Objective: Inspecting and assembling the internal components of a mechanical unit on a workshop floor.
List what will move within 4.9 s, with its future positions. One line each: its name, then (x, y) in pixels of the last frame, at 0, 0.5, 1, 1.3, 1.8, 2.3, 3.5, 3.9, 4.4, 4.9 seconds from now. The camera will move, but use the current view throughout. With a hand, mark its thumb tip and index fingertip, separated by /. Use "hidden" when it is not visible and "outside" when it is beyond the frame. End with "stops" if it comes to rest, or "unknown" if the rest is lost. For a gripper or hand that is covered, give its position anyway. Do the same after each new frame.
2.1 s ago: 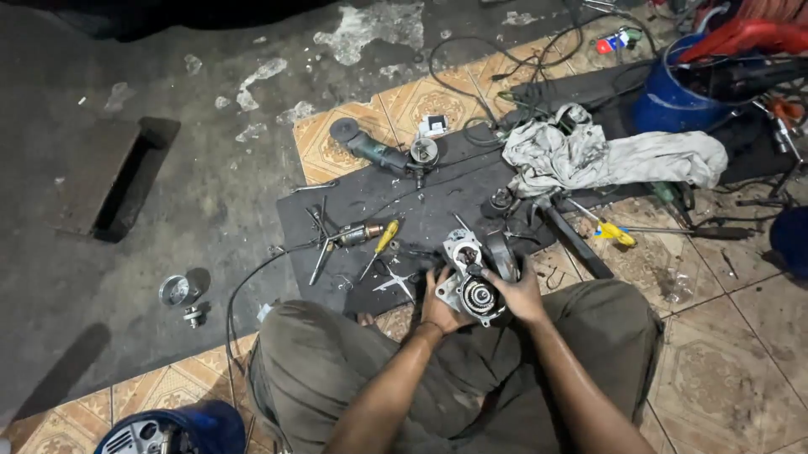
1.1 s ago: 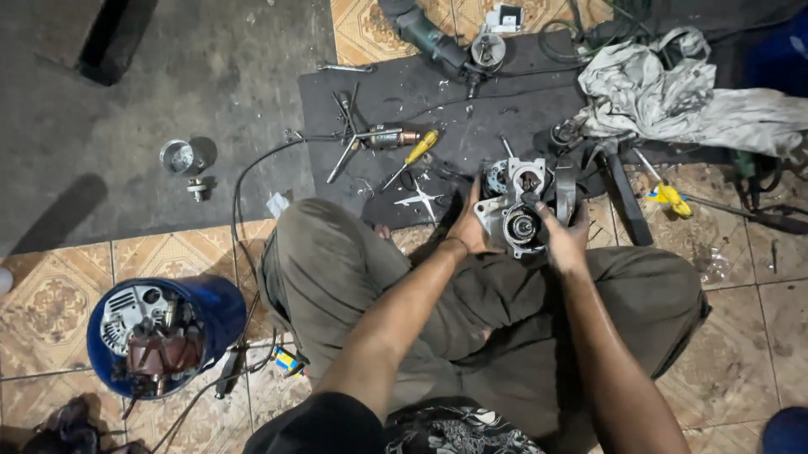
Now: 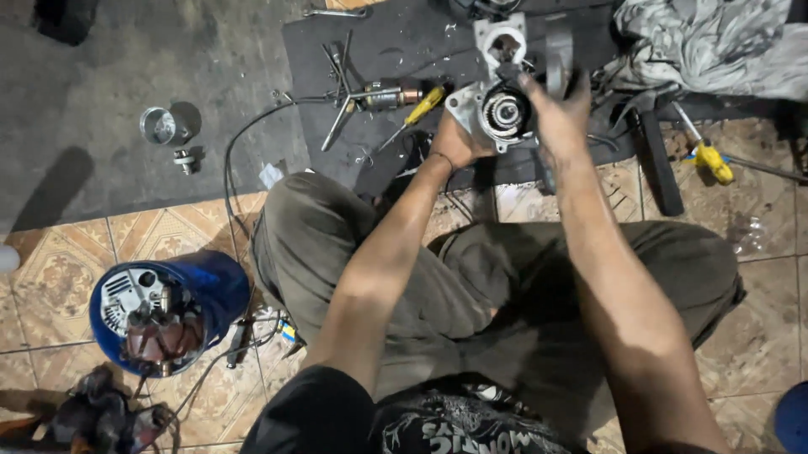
silver starter motor housing: (499, 91) (496, 144) (478, 126) (470, 139) (475, 146) (489, 128) (483, 128) (487, 129) (494, 106) (494, 106)
round grey metal gear cover: (558, 58) (545, 121) (524, 102) (512, 114) (521, 116) (488, 139) (483, 136) (485, 140) (485, 140) (488, 146)
left hand: (490, 126)/(458, 103) (473, 138)/(454, 126) (448, 128)/(440, 126) (461, 149)/(438, 130) (456, 154)/(446, 130) (466, 142)/(454, 120) (465, 140)/(441, 119) (472, 148)/(445, 130) (470, 157)/(444, 137) (465, 156)/(450, 129)
right hand: (522, 86)/(572, 71) (516, 135)/(550, 126) (492, 117)/(536, 107) (486, 130)/(534, 116) (486, 142)/(540, 107) (469, 186)/(511, 119) (525, 147)/(528, 139) stops

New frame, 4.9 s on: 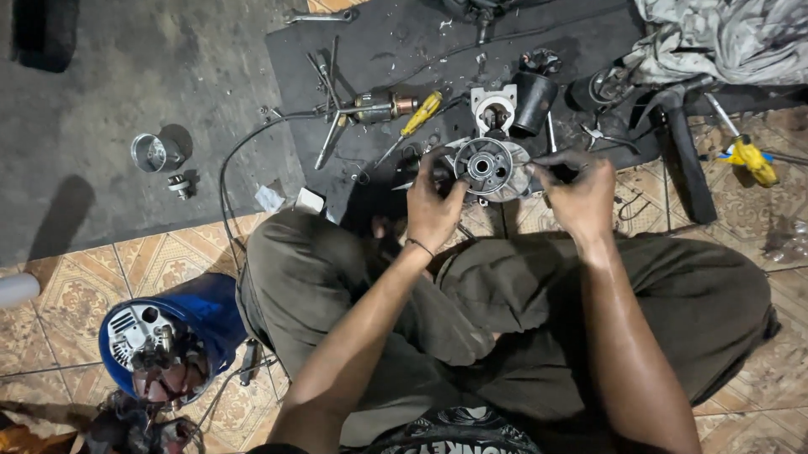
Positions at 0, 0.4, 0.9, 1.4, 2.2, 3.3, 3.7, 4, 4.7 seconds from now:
left hand: (466, 180)/(449, 153) (458, 170)/(451, 163) (454, 174)/(451, 160) (449, 177)/(453, 158) (511, 208)/(487, 134) (512, 211)/(489, 135) (512, 206)/(485, 140) (511, 207)/(486, 138) (508, 200)/(488, 131)

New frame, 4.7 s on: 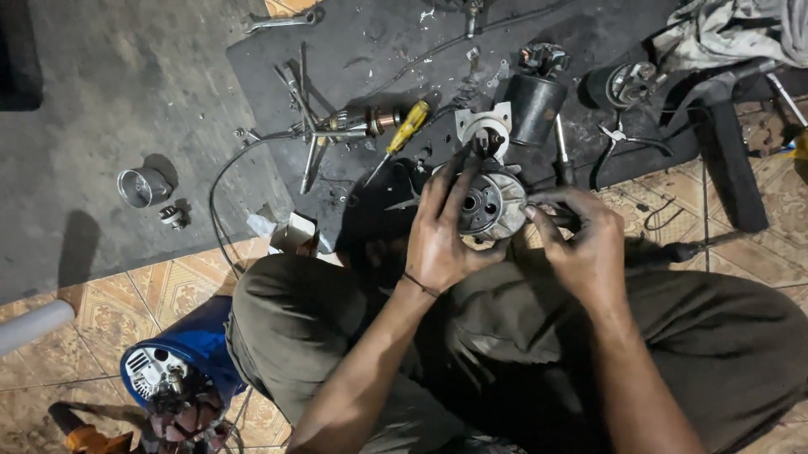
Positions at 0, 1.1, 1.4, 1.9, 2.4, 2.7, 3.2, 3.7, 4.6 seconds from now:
round grey metal gear cover: (487, 206) (497, 210) (498, 213) (502, 213) (499, 224) (501, 231) (498, 231) (495, 230) (491, 222)
left hand: (507, 238)/(480, 164) (512, 252)/(486, 172) (515, 252)/(488, 171) (514, 266)/(490, 180) (531, 269)/(499, 192) (526, 267)/(493, 191) (517, 266)/(492, 194) (513, 260)/(487, 194) (510, 261)/(495, 191)
right hand: (532, 211)/(534, 199) (544, 216)/(541, 205) (551, 226)/(547, 219) (554, 201)/(555, 190) (545, 209)/(543, 196) (544, 229)/(532, 219) (545, 218)/(538, 209) (550, 226)/(542, 214) (532, 197)/(530, 191)

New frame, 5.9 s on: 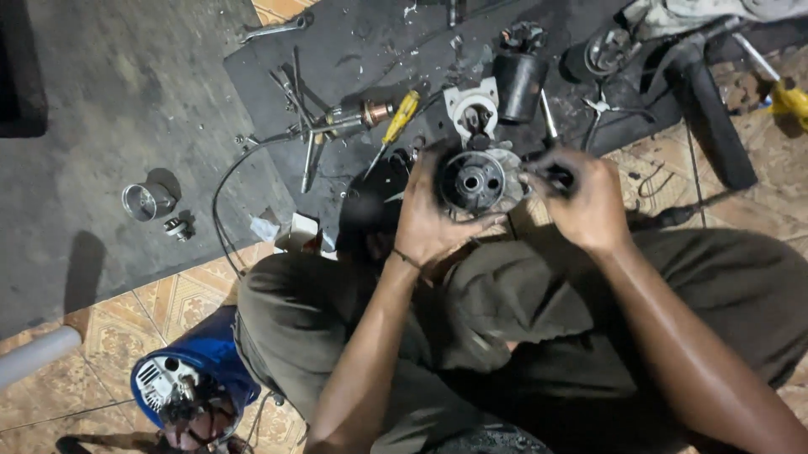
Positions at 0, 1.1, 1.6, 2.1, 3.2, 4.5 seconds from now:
left hand: (502, 217)/(458, 144) (453, 171)/(452, 155) (461, 155)/(460, 147) (456, 157)/(456, 155) (458, 157)/(459, 148) (492, 208)/(464, 152)

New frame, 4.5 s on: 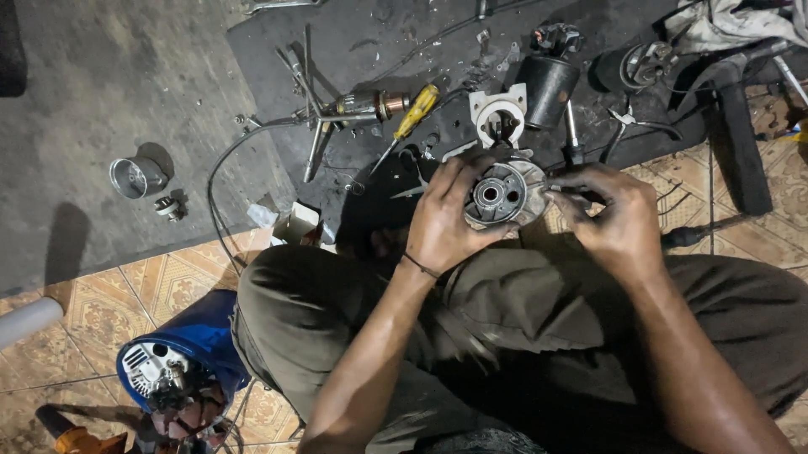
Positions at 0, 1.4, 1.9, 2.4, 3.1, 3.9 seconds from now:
right hand: (557, 206)/(558, 185) (557, 204)/(556, 193) (624, 172)/(627, 151) (598, 177)/(595, 161) (572, 192)/(562, 188) (564, 199)/(565, 197)

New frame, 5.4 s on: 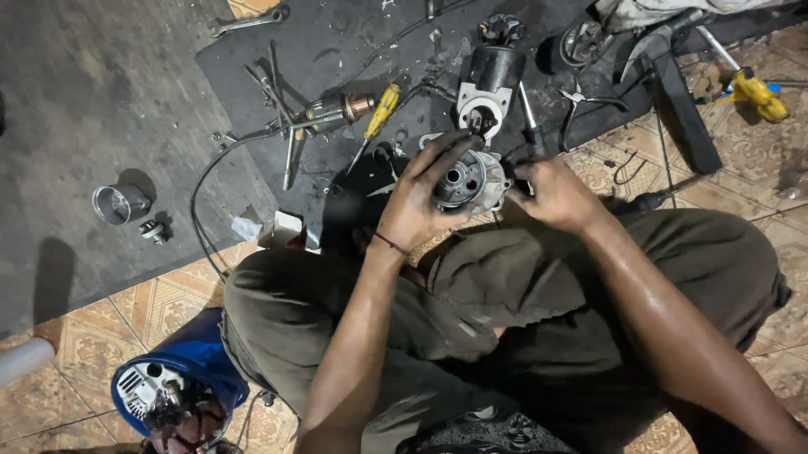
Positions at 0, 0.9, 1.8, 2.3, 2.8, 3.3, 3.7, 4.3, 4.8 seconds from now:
silver starter motor housing: (480, 126) (476, 129) (481, 127) (477, 147) (479, 140) (503, 113) (490, 113) (491, 130) (491, 130)
round grey metal gear cover: (467, 180) (462, 178) (485, 161) (570, 144) (490, 181) (476, 149) (488, 159) (492, 177) (494, 177)
left hand: (480, 209)/(477, 140) (447, 220)/(411, 147) (418, 174)/(424, 168) (446, 183)/(437, 150) (444, 152)/(484, 126) (431, 131)/(466, 121) (419, 147)/(422, 113) (484, 224)/(465, 141) (488, 216)/(462, 141)
right hand: (512, 194)/(517, 188) (505, 199)/(509, 154) (469, 187)/(491, 134) (552, 162)/(577, 112) (537, 217)/(466, 167) (458, 211)/(493, 152) (475, 198)/(510, 145) (516, 221)/(498, 147) (511, 219)/(498, 140)

